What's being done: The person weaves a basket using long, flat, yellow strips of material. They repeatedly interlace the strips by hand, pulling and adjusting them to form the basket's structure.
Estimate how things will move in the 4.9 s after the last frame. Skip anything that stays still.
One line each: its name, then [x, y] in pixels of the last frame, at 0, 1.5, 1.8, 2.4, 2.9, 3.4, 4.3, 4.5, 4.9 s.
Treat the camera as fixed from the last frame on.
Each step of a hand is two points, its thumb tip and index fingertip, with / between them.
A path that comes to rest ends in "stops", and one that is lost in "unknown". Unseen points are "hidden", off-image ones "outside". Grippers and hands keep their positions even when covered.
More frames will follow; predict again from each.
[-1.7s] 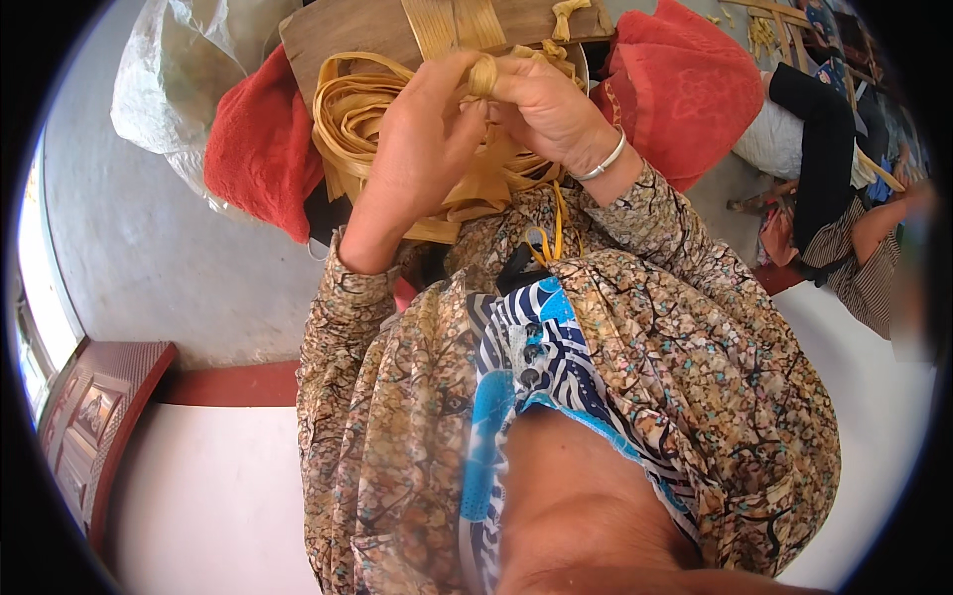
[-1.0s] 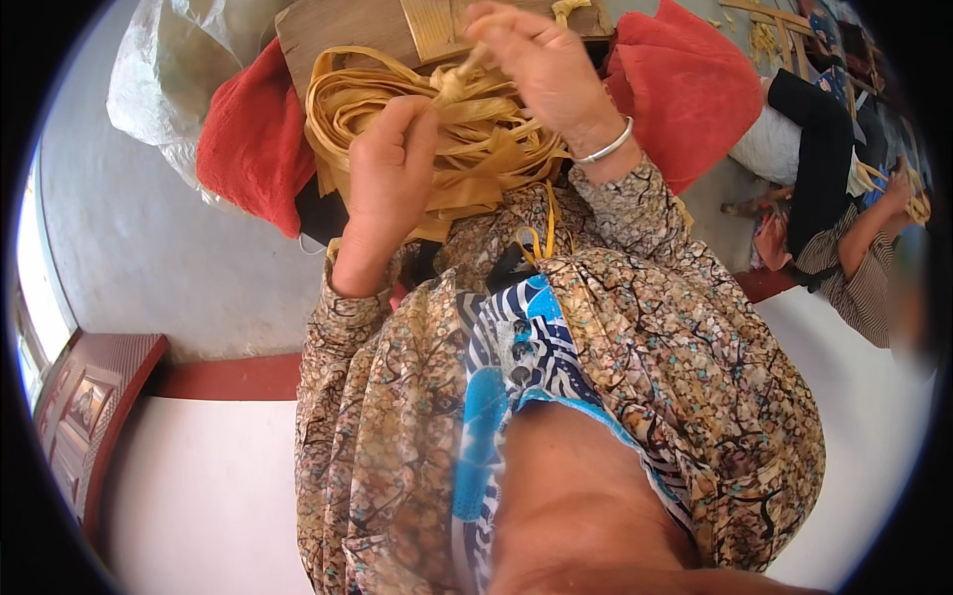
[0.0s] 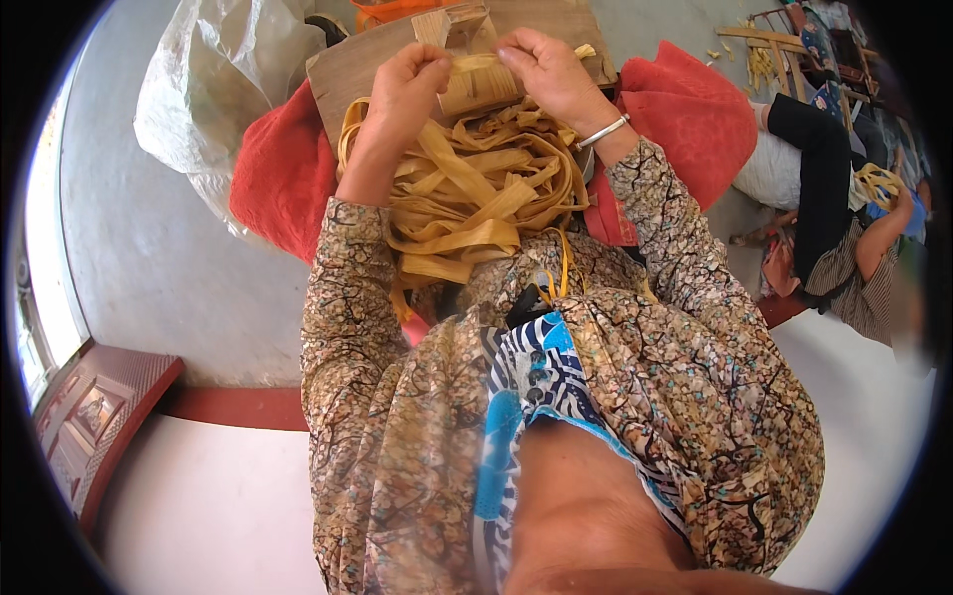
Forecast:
long flat yellow strip: [471, 62] [485, 106] [495, 136] [488, 135] [486, 148] [504, 158] [472, 67] [449, 80] [478, 123]
left hand: [444, 58]/[449, 63] [480, 135]/[483, 119] [483, 148]/[487, 117] [466, 142]/[488, 147] [467, 163]/[468, 151] [487, 168]/[482, 164] [446, 56]/[446, 57] [444, 71]/[442, 74] [466, 128]/[474, 124]
right hand: [500, 50]/[499, 50] [482, 108]/[480, 100] [485, 134]/[468, 146] [502, 84]/[493, 68] [500, 154]/[494, 138] [528, 157]/[528, 145] [498, 64]/[494, 59] [503, 78]/[504, 64] [476, 109]/[499, 113]

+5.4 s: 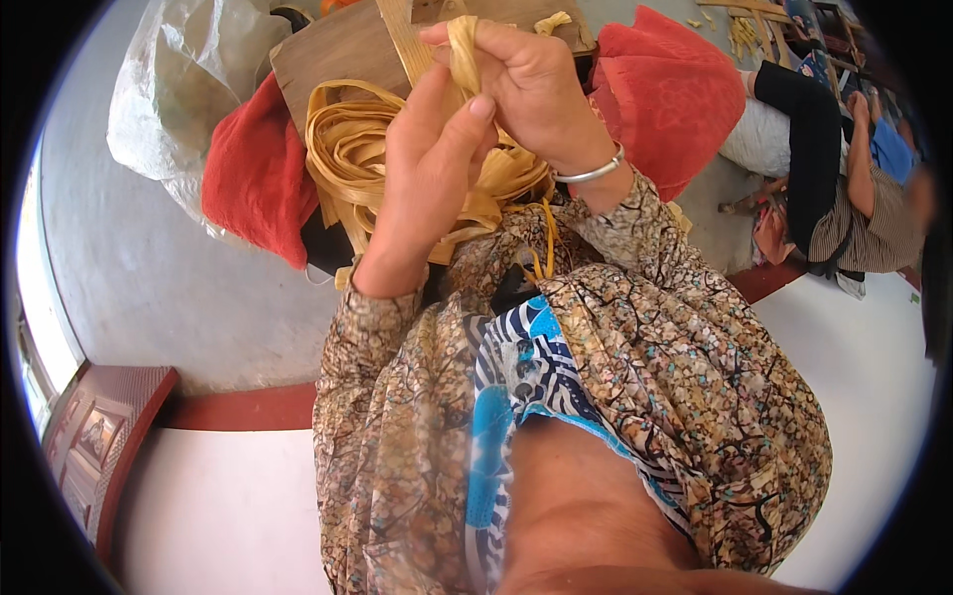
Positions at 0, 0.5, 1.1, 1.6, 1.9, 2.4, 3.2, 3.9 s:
long flat yellow strip: [465, 57] [472, 82] [485, 94] [472, 81] [474, 135] [461, 146] [417, 44] [380, 246]
left hand: [483, 93]/[488, 71] [460, 105]/[458, 90] [464, 111]/[470, 79] [461, 80]/[468, 76] [469, 170]/[472, 172] [457, 163]/[455, 170] [399, 34]/[399, 43] [369, 167]/[391, 167]
right hand: [448, 54]/[429, 32] [460, 85]/[483, 83] [483, 92]/[457, 92] [476, 88]/[472, 79] [544, 15]/[527, 21] [477, 153]/[478, 142] [474, 39]/[478, 33] [419, 275]/[430, 269]

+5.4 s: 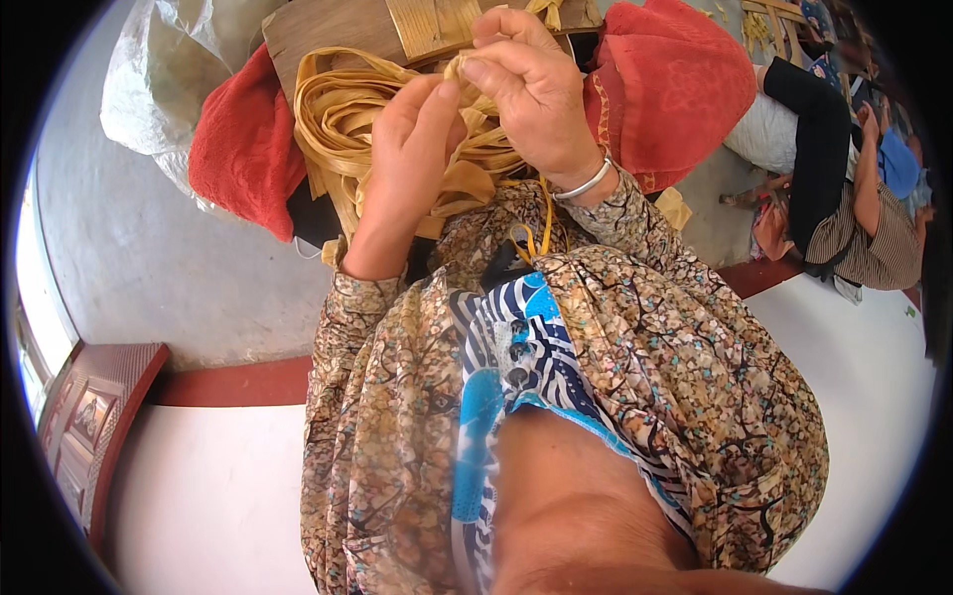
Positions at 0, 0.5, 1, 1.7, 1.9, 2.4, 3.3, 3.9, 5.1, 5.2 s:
long flat yellow strip: [459, 70] [456, 107] [477, 112] [444, 5] [441, 7] [435, 19] [459, 87] [458, 61] [440, 5] [438, 5]
left hand: [448, 84]/[470, 89] [434, 142]/[437, 128] [463, 126]/[463, 118] [412, 11]/[417, 14] [408, 6]/[407, 10] [445, 32]/[451, 43] [444, 103]/[442, 82] [455, 70]/[448, 65] [410, 13]/[415, 13] [408, 8]/[410, 11]
right hand: [469, 73]/[470, 64] [501, 60]/[487, 59] [495, 117]/[492, 105] outside outside [434, 6]/[461, 20] [453, 85]/[460, 85] [456, 85]/[452, 70] outside outside

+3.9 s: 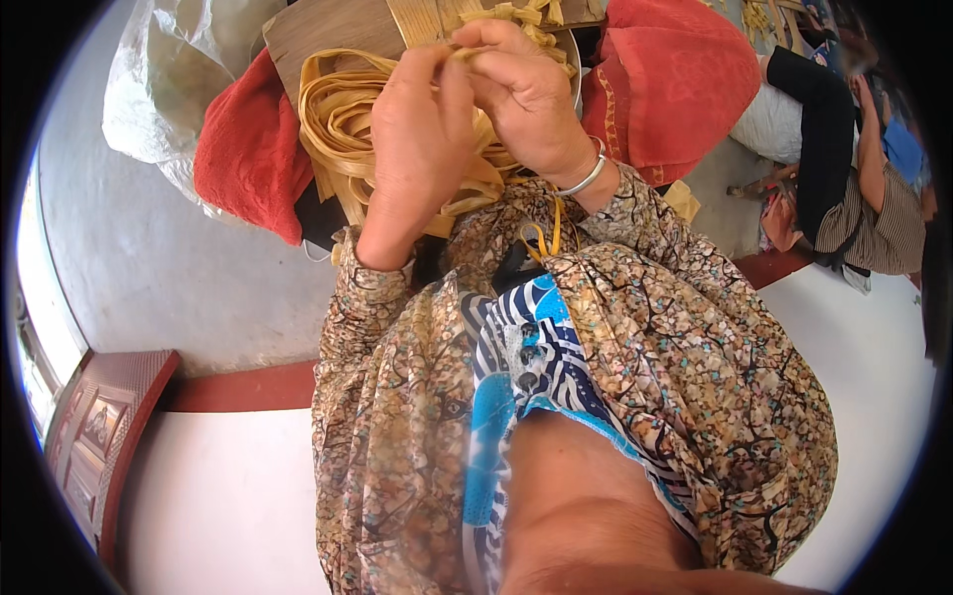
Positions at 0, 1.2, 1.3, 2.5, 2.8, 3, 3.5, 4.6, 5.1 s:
long flat yellow strip: [460, 57] [439, 2] [437, 2] [455, 81] [458, 25] [455, 22] [467, 80] [482, 37] [467, 65]
left hand: [457, 66]/[450, 61] [409, 11]/[414, 11] [407, 7]/[409, 10] [412, 22]/[426, 45] [463, 61]/[473, 48] [467, 59]/[471, 46] [457, 99]/[453, 52] [450, 41]/[488, 42] [449, 88]/[443, 76]
right hand: [459, 81]/[454, 66] outside outside [431, 93]/[413, 112] [443, 23]/[422, 5] [448, 25]/[437, 4] [459, 72]/[430, 89] [482, 8]/[466, 10] [490, 59]/[492, 65]

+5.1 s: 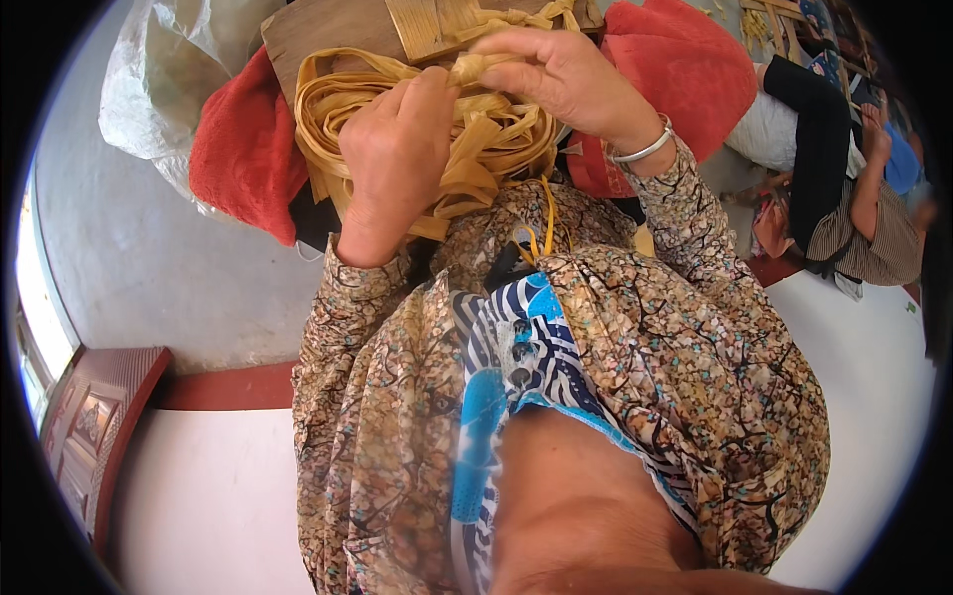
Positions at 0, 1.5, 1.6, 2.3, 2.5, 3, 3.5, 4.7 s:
long flat yellow strip: [466, 70] [438, 30] [378, 11] [519, 88] [488, 105] hidden hidden hidden
bunch of knotted yellow pieces: [521, 21] [521, 21] [521, 21] [521, 21] [521, 21] [553, 45] [551, 55] [528, 66]
left hand: [447, 93]/[442, 80] [405, 19]/[400, 20] [367, 3]/[367, 6] [480, 9]/[452, 1] [490, 116]/[464, 149] [511, 44]/[507, 12] [540, 96]/[547, 75] [303, 223]/[305, 233]
right hand: [489, 64]/[490, 70] [489, 5]/[485, 1] outside [515, 104]/[501, 77] [504, 127]/[499, 111] [566, 71]/[566, 46] [549, 53]/[547, 29] [511, 73]/[515, 72]

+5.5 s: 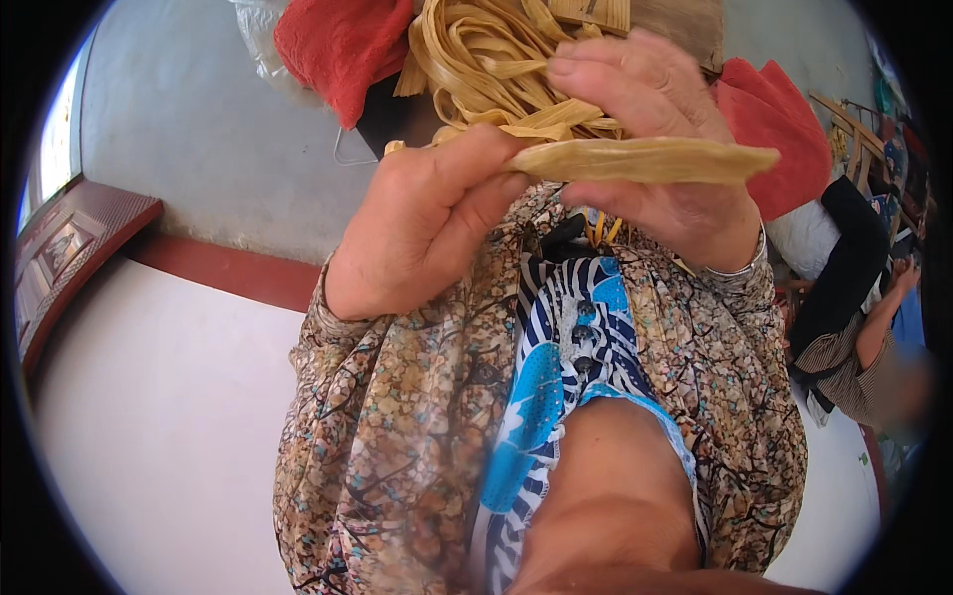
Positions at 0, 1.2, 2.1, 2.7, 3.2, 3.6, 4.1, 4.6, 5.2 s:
long flat yellow strip: [596, 159] [690, 63] [613, 2] [650, 68] [669, 41] [640, 83] [649, 56] [601, 59] [613, 67]
left hand: [511, 178]/[521, 157] [689, 5]/[698, 26] [629, 45]/[634, 47] [639, 63]/[633, 81] [667, 72]/[675, 65] [599, 89]/[621, 66] [638, 70]/[639, 44] [565, 74]/[575, 59] [596, 74]/[598, 70]
right hand: [579, 222]/[600, 43] [686, 6]/outside [597, 83]/[601, 58] [645, 36]/[648, 40] [658, 37]/[648, 15] [628, 74]/[616, 73] [635, 61]/[630, 52] [664, 44]/[646, 36] [618, 85]/[632, 60]

